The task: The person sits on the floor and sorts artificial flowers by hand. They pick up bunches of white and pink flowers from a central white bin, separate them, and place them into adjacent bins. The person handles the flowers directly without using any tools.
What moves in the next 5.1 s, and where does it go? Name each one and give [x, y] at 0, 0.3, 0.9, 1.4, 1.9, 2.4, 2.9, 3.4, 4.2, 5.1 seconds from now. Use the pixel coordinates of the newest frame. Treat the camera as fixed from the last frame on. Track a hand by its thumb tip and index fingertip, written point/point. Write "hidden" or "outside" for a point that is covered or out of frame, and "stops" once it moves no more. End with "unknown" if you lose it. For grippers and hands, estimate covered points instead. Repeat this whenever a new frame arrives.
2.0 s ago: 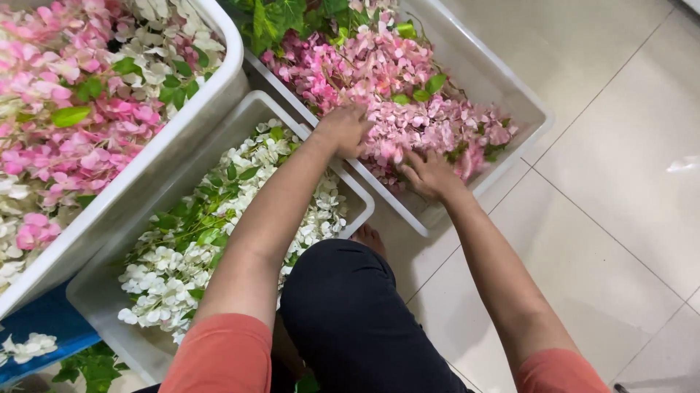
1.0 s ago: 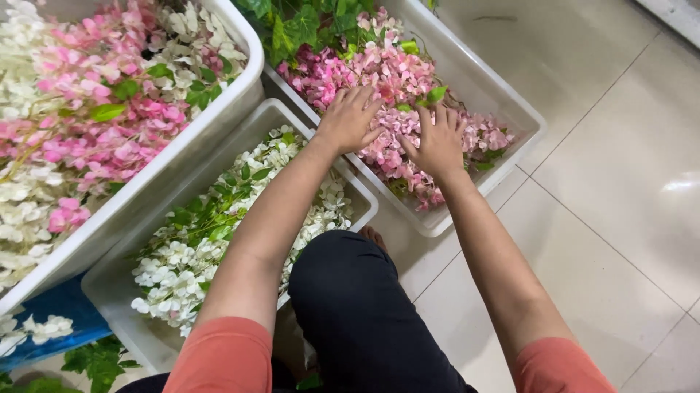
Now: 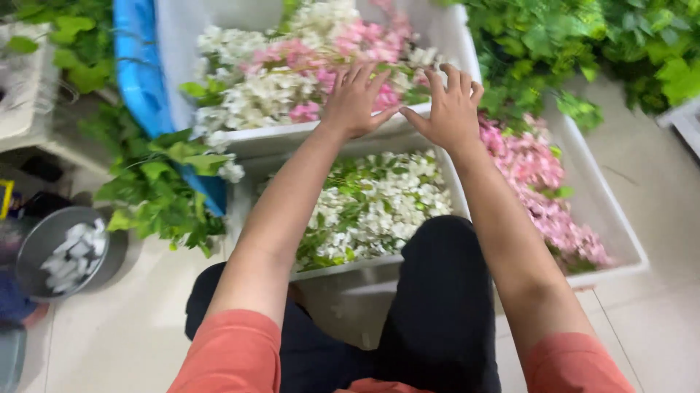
pink artificial flower sprig: [366, 60] [366, 60] [351, 53] [358, 50] [357, 58] [337, 75] [338, 97] [361, 136] [349, 163] [326, 128]
left hand: [397, 107]/[386, 69] [359, 109]/[344, 80] [332, 76]/[333, 55] [352, 67]/[344, 54] [330, 93]/[327, 89] [336, 105]/[347, 94] [343, 154]/[349, 145] [338, 149]/[336, 155] [359, 159]/[353, 133] [317, 131]/[327, 114]
right hand: [402, 108]/[427, 68] [368, 108]/[382, 78] [354, 90]/[357, 77] [382, 47]/[382, 48] [375, 87]/[379, 76] [348, 113]/[343, 100] [378, 67]/[370, 88] [405, 62]/[394, 84] [414, 60]/[401, 81] [338, 135]/[336, 89]

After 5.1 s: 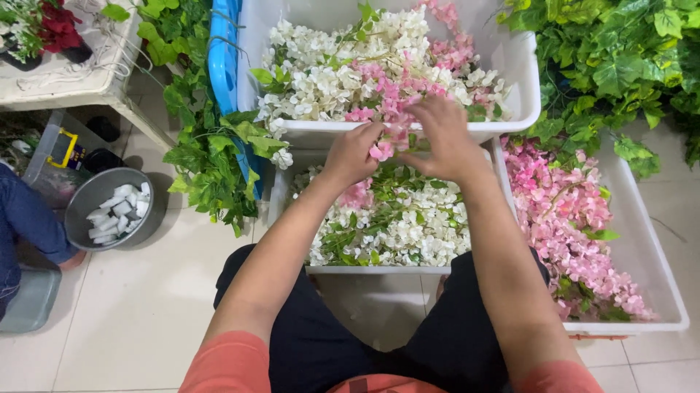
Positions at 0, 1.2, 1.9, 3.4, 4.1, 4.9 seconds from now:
pink artificial flower sprig: [383, 147] [369, 138] [414, 78] [623, 181] [593, 213] [548, 224]
left hand: [372, 148]/[385, 133] [358, 112]/[367, 118] [384, 157]/[387, 155] [587, 158]/[608, 139] [561, 183]/[580, 179] [539, 222]/[546, 209]
right hand: [396, 158]/[404, 111] [374, 154]/[381, 152] [442, 96]/[468, 94] [636, 193]/[641, 175] [603, 224]/[606, 215] [545, 230]/[562, 222]

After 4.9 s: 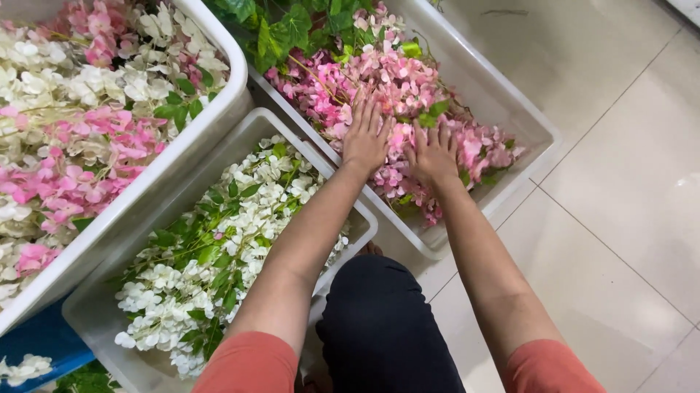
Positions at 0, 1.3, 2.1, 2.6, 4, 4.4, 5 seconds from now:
pink artificial flower sprig: [405, 131] [405, 207] stops
pink artificial flower sprig: [87, 164] [87, 164] [77, 169] [4, 198] [72, 274] [52, 302] [83, 309]
left hand: [392, 143]/[391, 118] [208, 157]/[149, 93] [72, 226]/[72, 208] [34, 241]/[13, 229] outside/[5, 291] outside outside
right hand: [403, 148]/[415, 121] [221, 153]/[224, 63] [106, 201]/[96, 180] outside [57, 381]/[108, 336] [65, 269]/[103, 253] [138, 241]/[140, 220]

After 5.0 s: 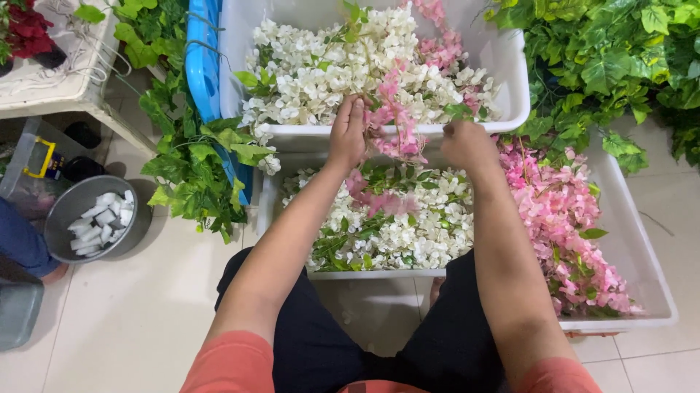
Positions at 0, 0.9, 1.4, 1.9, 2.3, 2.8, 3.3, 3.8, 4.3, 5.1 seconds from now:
pink artificial flower sprig: [388, 147] [397, 177] [405, 177] [365, 167] [370, 164] [367, 148] [376, 136] [442, 102] [485, 92] [411, 97]
left hand: [361, 100]/[375, 105] [424, 196]/[423, 197] [421, 182]/[407, 129] [368, 133]/[369, 131] [377, 145]/[383, 131] [356, 124]/[358, 105] [379, 118]/[378, 101] [399, 206]/[396, 171] [379, 222]/[378, 201] [394, 163]/[397, 165]
right hand: [443, 139]/[442, 134] [494, 87]/[479, 84] [501, 91]/[490, 86] [485, 94]/[491, 101] [395, 147]/[398, 133] [390, 146]/[398, 133] [379, 155]/[380, 143] [442, 113]/[436, 119] [468, 104]/[465, 105] [412, 104]/[444, 90]

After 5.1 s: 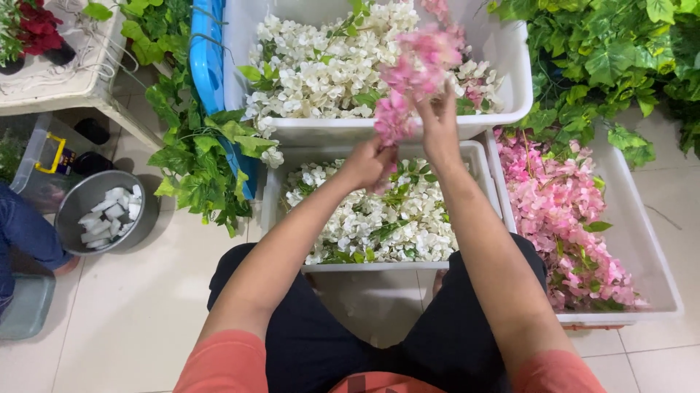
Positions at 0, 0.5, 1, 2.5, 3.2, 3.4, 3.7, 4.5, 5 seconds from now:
pink artificial flower sprig: [410, 87] [386, 138] [426, 123] [643, 177] [575, 208] [571, 210] [557, 215] [562, 222] [562, 222]
left hand: [394, 154]/[398, 157] [381, 162]/[377, 166] [403, 140]/[408, 109] [609, 159]/[623, 155] [547, 225]/[559, 202] [557, 209]/[562, 201] [520, 223]/[535, 210] [536, 223]/[551, 203] [557, 198]/[570, 175]
right hand: [412, 95]/[445, 81] [417, 140]/[416, 126] [454, 134]/[462, 120] [650, 194]/[653, 180] [546, 229]/[574, 223] [576, 220]/[574, 228] [536, 232]/[566, 215] [531, 227]/[565, 216] [558, 203]/[604, 189]

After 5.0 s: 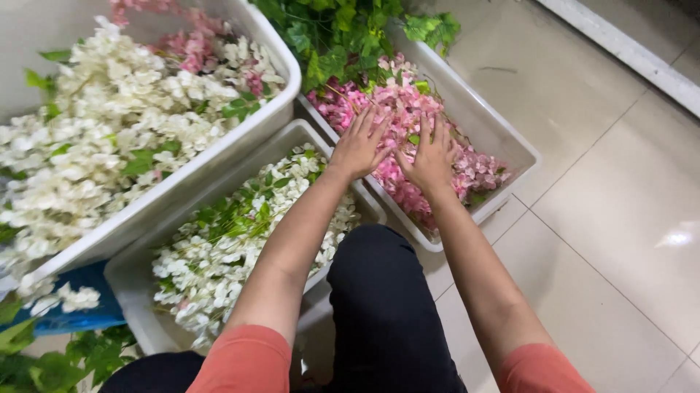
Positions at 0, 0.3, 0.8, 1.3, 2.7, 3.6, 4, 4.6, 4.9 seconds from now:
white artificial flower sprig: [148, 144] [148, 144] [148, 144] [148, 144] [137, 155] [133, 146] [121, 170] [114, 171] [118, 162]
left hand: [391, 148]/[389, 117] [362, 145]/[354, 107] [207, 199]/[158, 169] [112, 243]/[62, 227] [78, 229]/[85, 226] [29, 261]/[57, 251] outside outside outside
right hand: [395, 153]/[423, 114] [369, 147]/[396, 98] [211, 204]/[187, 146] [116, 241]/[91, 201] [137, 213]/[91, 186] [139, 219]/[89, 174] [157, 224]/[138, 212] [157, 192]/[161, 187] [155, 155]/[161, 154]

